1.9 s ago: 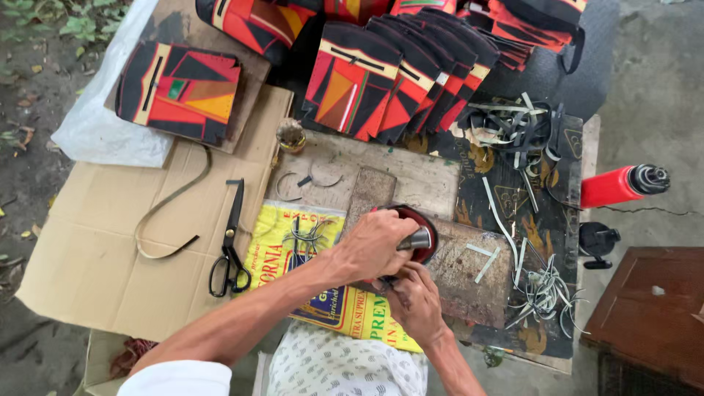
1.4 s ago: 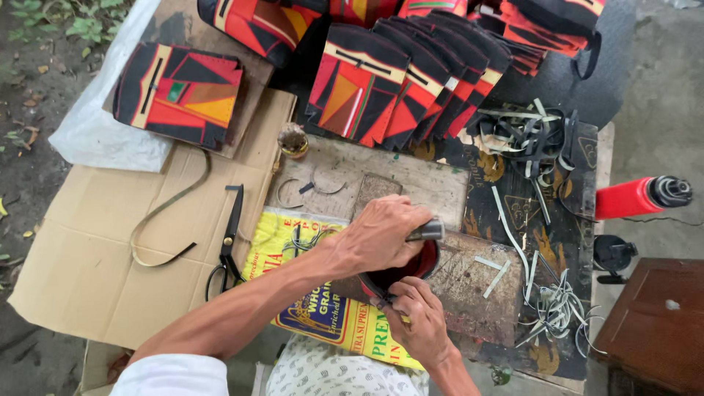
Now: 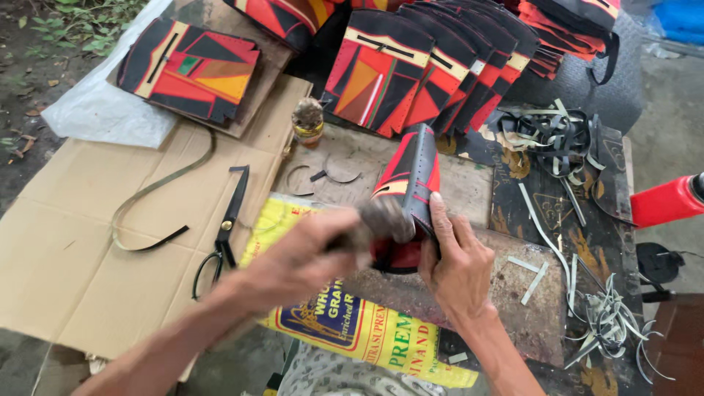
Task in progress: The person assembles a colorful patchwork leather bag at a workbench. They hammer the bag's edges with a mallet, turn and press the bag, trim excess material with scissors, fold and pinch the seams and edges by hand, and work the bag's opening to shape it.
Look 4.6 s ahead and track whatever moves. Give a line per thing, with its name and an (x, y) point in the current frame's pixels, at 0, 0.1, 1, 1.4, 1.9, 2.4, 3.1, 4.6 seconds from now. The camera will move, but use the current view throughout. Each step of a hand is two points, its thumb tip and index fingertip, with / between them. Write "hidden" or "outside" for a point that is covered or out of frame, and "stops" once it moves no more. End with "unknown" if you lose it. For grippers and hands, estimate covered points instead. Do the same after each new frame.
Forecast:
red and black patchwork leather bag: (408, 196) (399, 200) (388, 248) (393, 242) (394, 243) (391, 244) (391, 246) (386, 230)
wooden-handled hammer: (357, 234) (374, 270) hidden hidden (352, 296) (345, 311) (342, 300) hidden
left hand: (370, 261)/(358, 253) (377, 289)/(370, 278) (361, 308)/(374, 288) (374, 300)/(379, 289) (350, 318)/(353, 286) (325, 343)/(328, 306) (340, 324)/(342, 288) (378, 308)/(383, 293)
right hand: (429, 235)/(436, 190) (425, 243)/(437, 195) (380, 214)/(422, 156) (394, 204)/(426, 145) (398, 207)/(431, 148) (395, 207)/(428, 147) (396, 214)/(427, 155) (378, 208)/(445, 168)

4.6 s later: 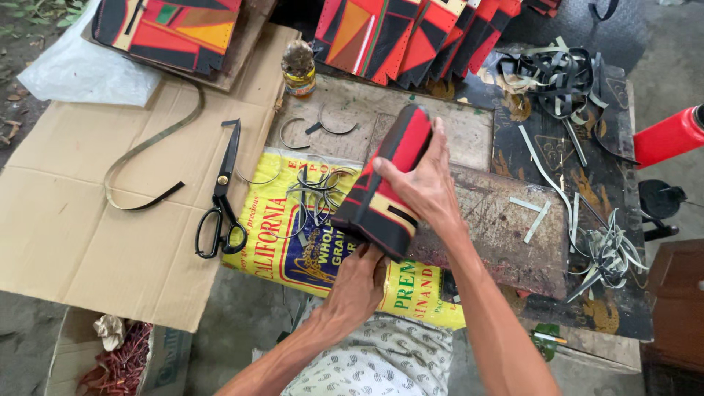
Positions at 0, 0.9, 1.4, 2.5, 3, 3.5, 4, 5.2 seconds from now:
red and black patchwork leather bag: (387, 183) (396, 187) (394, 188) (398, 190) (401, 194) (406, 195) (468, 206) (492, 209)
wooden-handled hammer: hidden hidden hidden (350, 265) (351, 271) (342, 279) (272, 208) (256, 201)
left hand: (381, 261)/(386, 247) (370, 259)/(372, 248) (364, 259)/(366, 239) (334, 302)/(334, 269) (329, 315)/(331, 278) (316, 321)/(321, 284) (257, 255)/(254, 222) (446, 164)/(442, 164)
right hand: (378, 161)/(446, 115) (396, 176)/(429, 95) (398, 174)/(431, 99) (402, 181)/(437, 102) (405, 185)/(441, 108) (411, 186)/(450, 104) (517, 195)/(525, 150) (513, 269)/(512, 241)

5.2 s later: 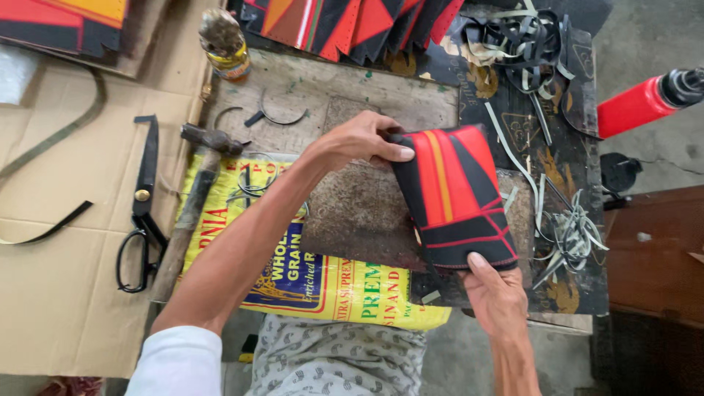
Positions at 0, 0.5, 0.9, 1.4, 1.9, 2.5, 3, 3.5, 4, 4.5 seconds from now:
red and black patchwork leather bag: (455, 198) (445, 191) (401, 208) (389, 204) (407, 209) (409, 210) (390, 201) (397, 185) (359, 215) (383, 217)
left hand: (406, 152)/(403, 149) (385, 157)/(409, 131) (377, 159)/(401, 111) (397, 143)/(408, 103) (401, 130)/(414, 107) (439, 107)/(434, 122) (426, 122)/(430, 142) (333, 128)/(358, 134) (308, 207)/(313, 180) (346, 244)/(322, 166)
right hand: (478, 260)/(477, 229) (441, 263)/(441, 239) (382, 277)/(391, 253) (371, 266)/(384, 239) (401, 297)/(398, 265) (388, 254)/(401, 216) unknown

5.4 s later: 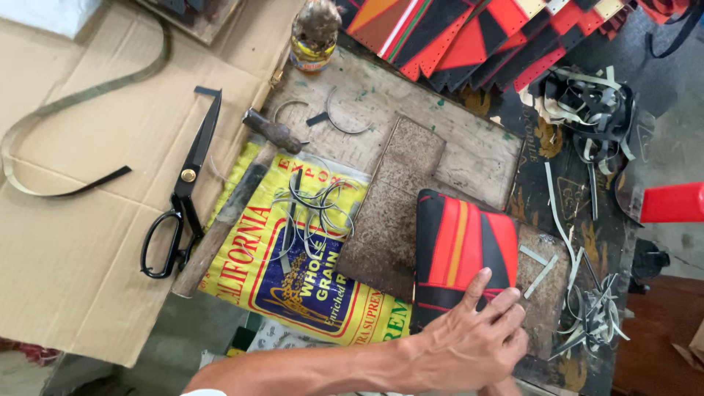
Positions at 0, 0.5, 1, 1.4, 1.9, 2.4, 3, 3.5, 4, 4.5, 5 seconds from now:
red and black patchwork leather bag: (464, 270) (457, 277) (481, 241) (462, 267) (416, 280) (398, 281) (423, 256) (470, 204) (472, 214) (451, 243) (459, 246)
left hand: (507, 357)/(513, 334) (495, 363)/(506, 339) (469, 331)/(504, 286) (402, 216)/(390, 143) (430, 160)/(415, 171) (394, 225)/(388, 221) (423, 220)/(425, 197) (480, 175)/(496, 146) (547, 139)/(511, 148) (516, 169)/(496, 173) (527, 176)/(508, 181)

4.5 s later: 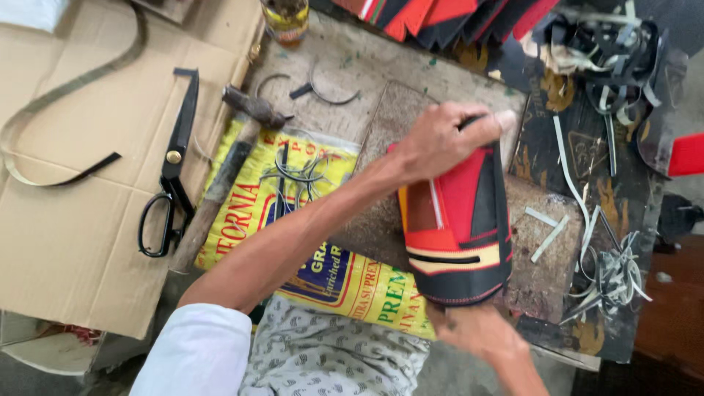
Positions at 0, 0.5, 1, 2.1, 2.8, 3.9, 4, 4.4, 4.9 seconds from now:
red and black patchwork leather bag: (454, 209) (460, 212) (450, 223) (415, 245) (426, 246) (486, 197) (486, 229) (468, 257) (469, 251)
left hand: (514, 121)/(496, 130) (528, 129)/(511, 138) (509, 146)/(505, 156) (359, 246)/(367, 203) (376, 253)/(381, 199) (589, 238)/(575, 216) (578, 292)/(581, 261) (507, 368)/(508, 328) (476, 337)/(521, 315)

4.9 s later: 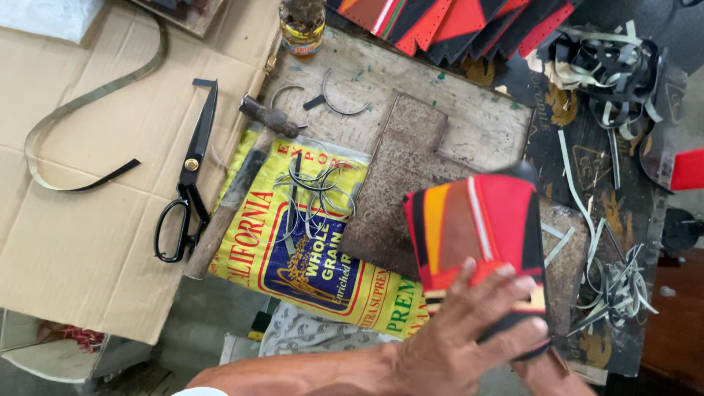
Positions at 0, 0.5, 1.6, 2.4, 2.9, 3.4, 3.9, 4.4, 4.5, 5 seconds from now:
red and black patchwork leather bag: (476, 262) (460, 275) (481, 262) (494, 248) (470, 260) (479, 230) (485, 248) (476, 251) (496, 214) (470, 262)
left hand: (484, 348)/(529, 327) (449, 369)/(444, 312) (462, 235)/(425, 165) (492, 188)/(474, 189) (478, 198)/(467, 195) (441, 180)/(473, 152) (472, 194)/(489, 169) (468, 190)/(478, 159) (481, 147)/(482, 127) (465, 228)/(466, 187)

